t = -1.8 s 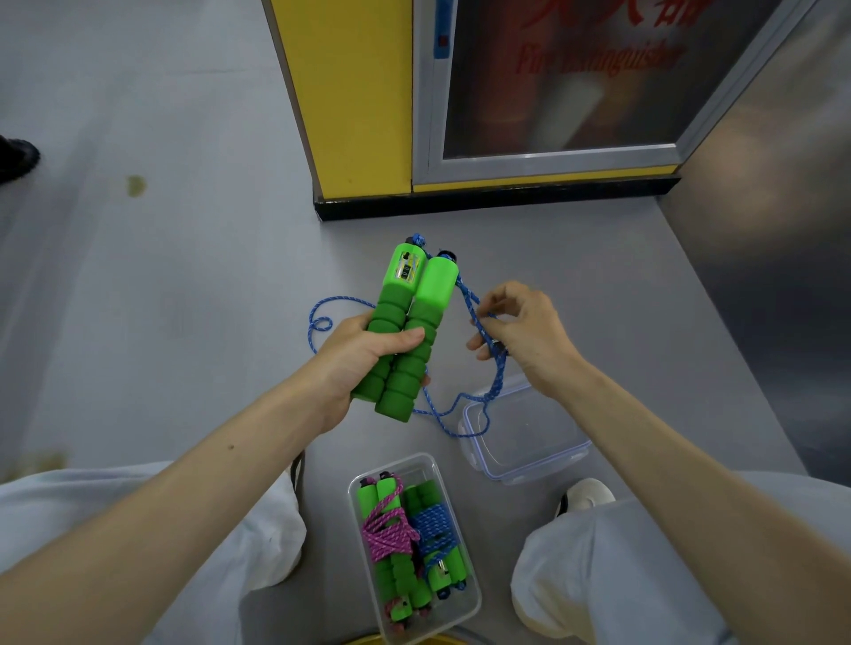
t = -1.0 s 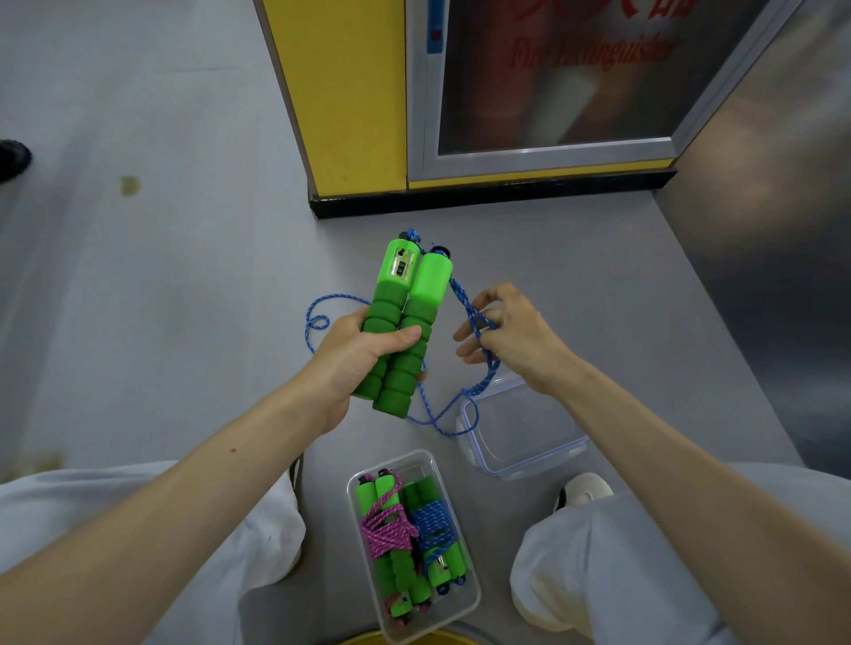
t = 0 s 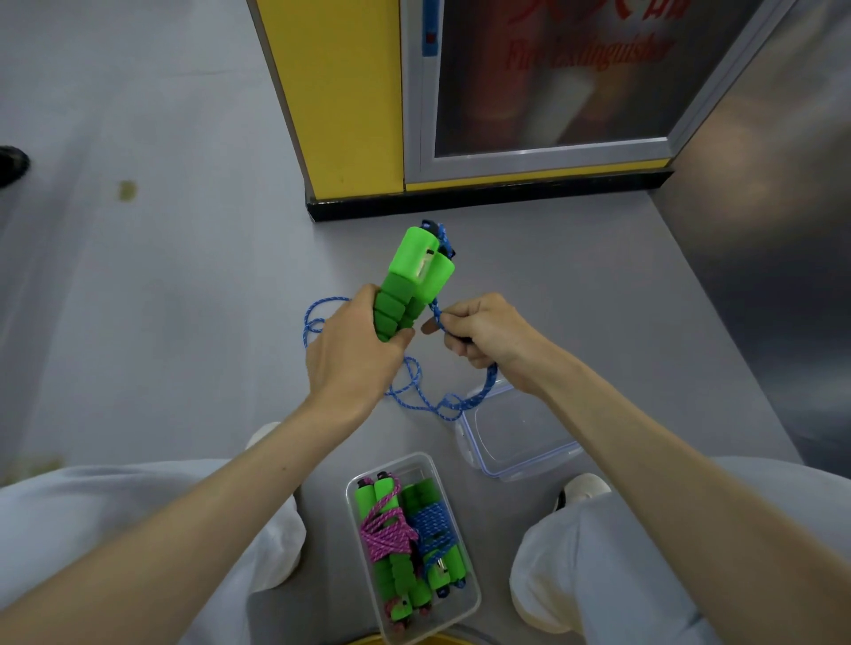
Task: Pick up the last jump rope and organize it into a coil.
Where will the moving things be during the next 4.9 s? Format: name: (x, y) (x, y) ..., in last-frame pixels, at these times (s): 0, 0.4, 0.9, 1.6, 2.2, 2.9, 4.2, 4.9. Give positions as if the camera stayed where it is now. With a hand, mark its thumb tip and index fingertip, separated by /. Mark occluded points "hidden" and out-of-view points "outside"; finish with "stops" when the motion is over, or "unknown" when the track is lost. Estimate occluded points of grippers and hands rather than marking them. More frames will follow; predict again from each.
blue jump rope with green handles: (403, 299) (415, 304) (440, 314) (445, 325) (422, 308) (424, 300) (443, 319) (451, 320)
left hand: (408, 320)/(389, 310) (418, 314)/(395, 296) (405, 362)/(417, 302) (466, 332)/(477, 344) (440, 329)/(445, 332) (421, 318)/(398, 317) (462, 336)/(465, 330) (468, 342)/(458, 321)
right hand: (444, 320)/(431, 339) (437, 344)/(416, 346) (428, 291)/(438, 330) (442, 292)/(448, 317) (464, 281)/(457, 323) (437, 335)/(438, 348) (466, 277)/(441, 307) (484, 258)/(442, 302)

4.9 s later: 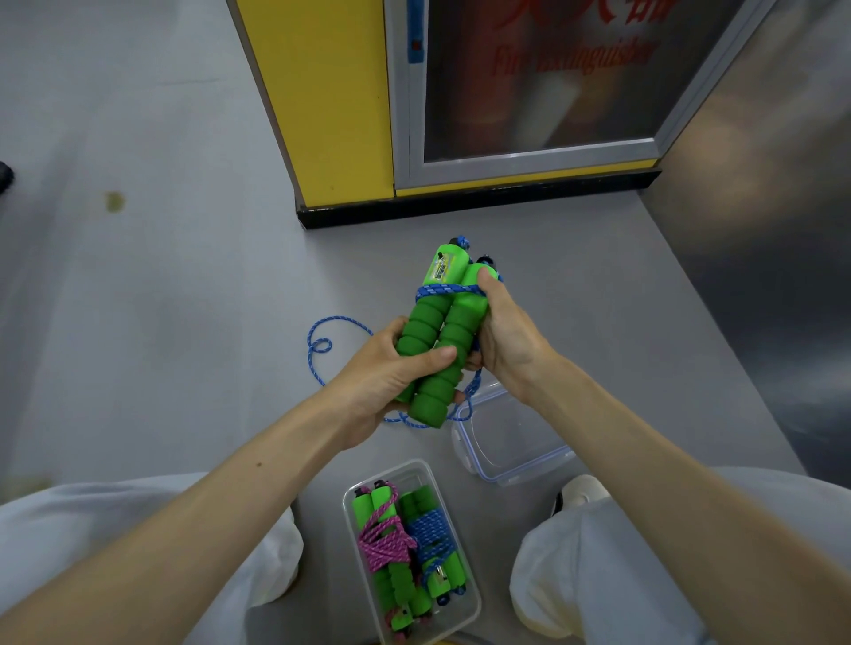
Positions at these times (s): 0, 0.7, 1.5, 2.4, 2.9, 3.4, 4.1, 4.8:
blue jump rope with green handles: (443, 330) (400, 314) (419, 314) (429, 318) (417, 319) (397, 310) (421, 317) (433, 333)
left hand: (460, 353)/(450, 331) (410, 342)/(393, 316) (393, 368)/(385, 331) (444, 333)/(439, 333) (433, 346)/(425, 342) (410, 334)/(380, 339) (408, 358)/(391, 289) (436, 323)/(420, 322)
right hand: (474, 266)/(434, 311) (459, 331)/(448, 344) (420, 314)/(414, 348) (440, 287)/(462, 331) (446, 284)/(447, 343) (432, 357)/(430, 361) (428, 331)/(420, 347) (433, 304)/(456, 339)

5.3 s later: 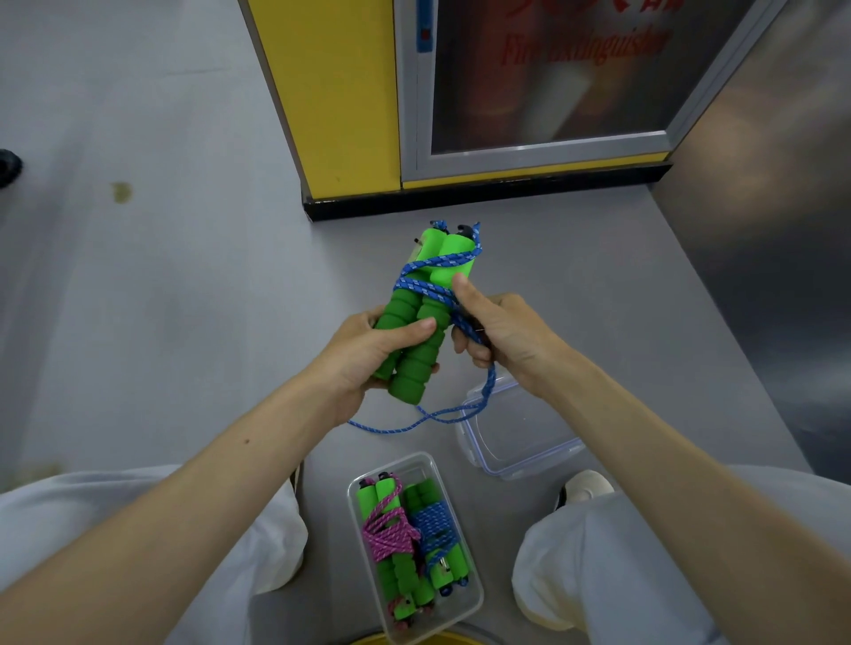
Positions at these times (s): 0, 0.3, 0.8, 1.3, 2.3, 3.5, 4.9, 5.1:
blue jump rope with green handles: (423, 311) (405, 305) (400, 297) (419, 305) (441, 320) (412, 297) (434, 318) (427, 316)
left hand: (436, 325)/(430, 317) (422, 319)/(404, 310) (418, 319)/(384, 316) (415, 333)/(388, 321) (460, 334)/(447, 342) (418, 325)/(388, 309) (446, 336)/(441, 325) (440, 340)/(432, 319)
right hand: (445, 275)/(448, 336) (438, 336)/(436, 343) (441, 316)/(428, 347) (448, 325)/(428, 350) (454, 292)/(462, 331) (441, 339)/(432, 349) (430, 312)/(436, 347) (431, 310)/(439, 352)

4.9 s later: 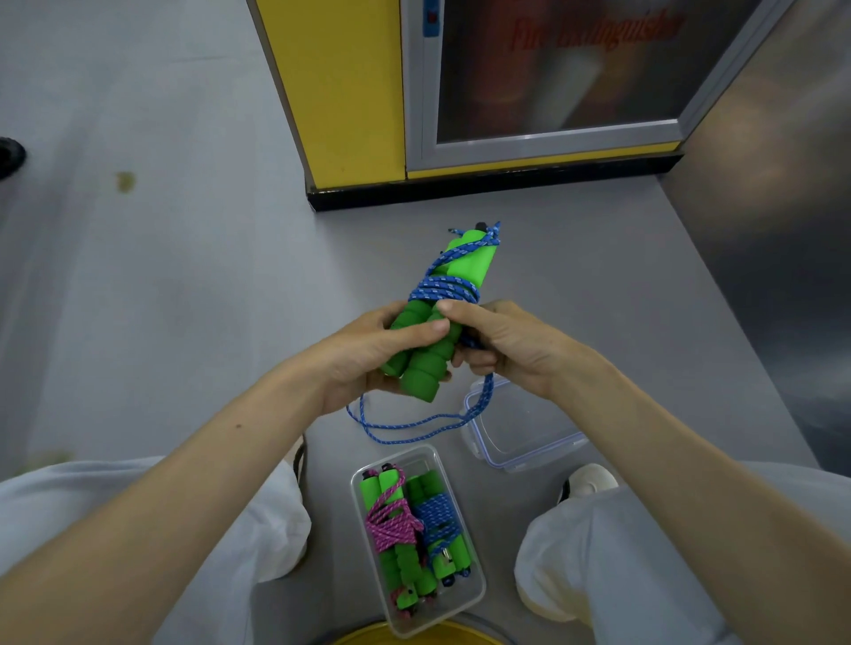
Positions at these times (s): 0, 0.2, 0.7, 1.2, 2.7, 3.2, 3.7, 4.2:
blue jump rope with green handles: (439, 309) (431, 307) (410, 298) (448, 301) (454, 301) (447, 300) (427, 286) (428, 289)
left hand: (451, 327)/(445, 316) (445, 331)/(436, 311) (426, 330)/(398, 285) (423, 353)/(434, 270) (446, 315)/(441, 303) (456, 335)/(456, 320) (438, 318)/(431, 302) (437, 321)/(430, 305)
right hand: (434, 303)/(440, 338) (435, 301)/(443, 344) (440, 332)/(434, 354) (428, 301)/(430, 345) (466, 274)/(444, 320) (455, 271)/(442, 321) (463, 283)/(447, 334) (459, 324)/(451, 336)

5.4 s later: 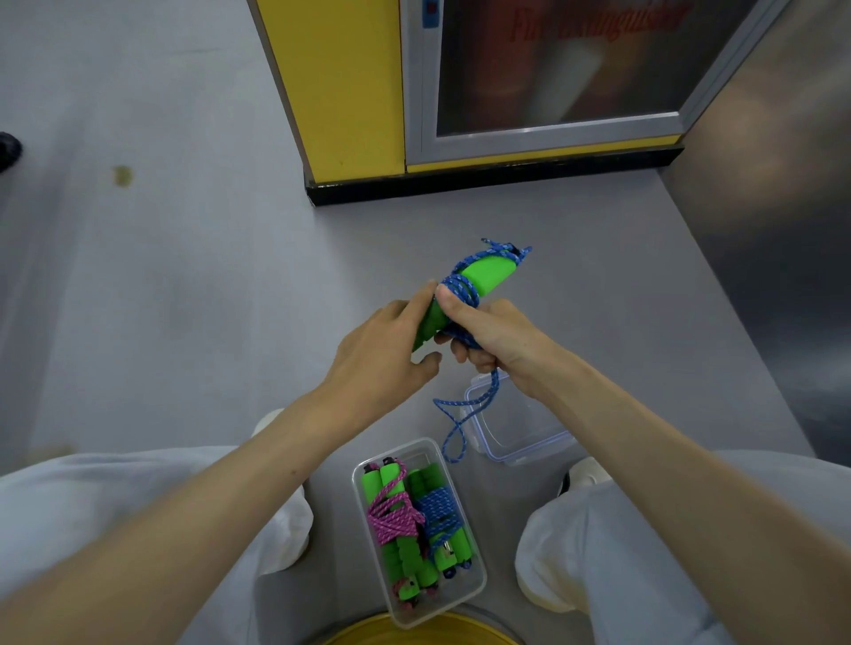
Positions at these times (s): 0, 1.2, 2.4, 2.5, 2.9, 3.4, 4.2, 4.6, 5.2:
blue jump rope with green handles: (453, 301) (446, 284) (446, 294) (444, 290) (443, 291) (454, 305) (458, 301) (451, 288) (450, 289)
left hand: (438, 345)/(436, 271) (420, 336)/(410, 273) (433, 307)/(421, 280) (434, 309)/(421, 273) (429, 328)/(416, 263) (398, 335)/(433, 283) (436, 301)/(439, 314) (433, 318)/(425, 287) (426, 341)/(419, 264)
right hand: (434, 283)/(436, 340) (452, 276)/(431, 341) (455, 279)/(434, 335) (453, 281)/(436, 333) (451, 305)/(437, 343) (450, 271)/(427, 344) (467, 270)/(426, 344) (458, 278)/(436, 328) (456, 316)/(442, 341)

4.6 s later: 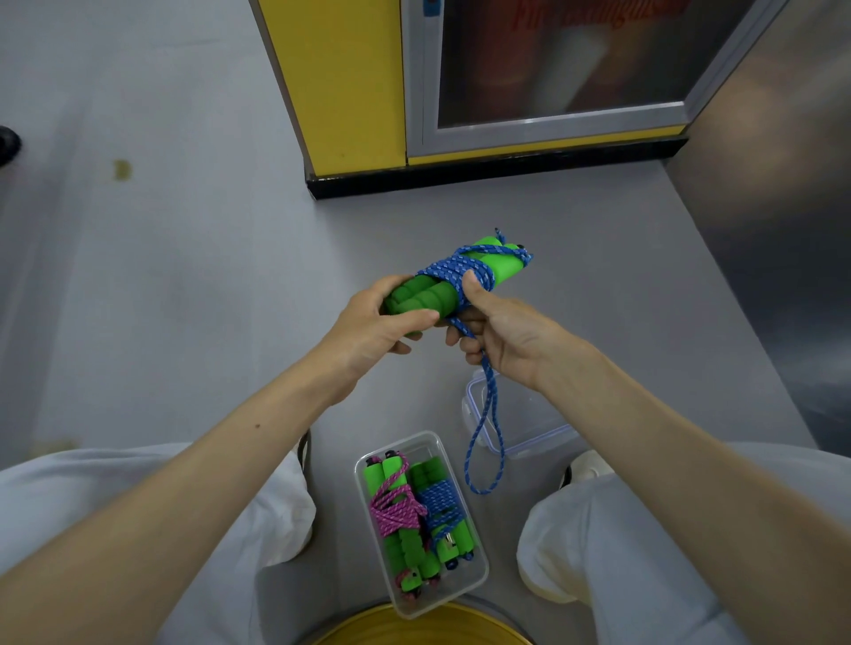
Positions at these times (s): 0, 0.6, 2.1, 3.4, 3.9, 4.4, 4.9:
blue jump rope with green handles: (453, 281) (452, 282) (452, 277) (467, 304) (470, 306) (443, 305) (423, 306)
left hand: (436, 311)/(427, 280) (428, 334)/(421, 257) (435, 311)/(425, 282) (403, 342)/(439, 287) (440, 352)/(446, 301) (443, 334)/(431, 296) (423, 352)/(409, 279)
right hand: (460, 271)/(438, 321) (458, 309)/(444, 334) (443, 294)/(439, 325) (486, 269)/(440, 337) (479, 273)/(453, 327) (444, 278)/(433, 321) (439, 307)/(444, 318)

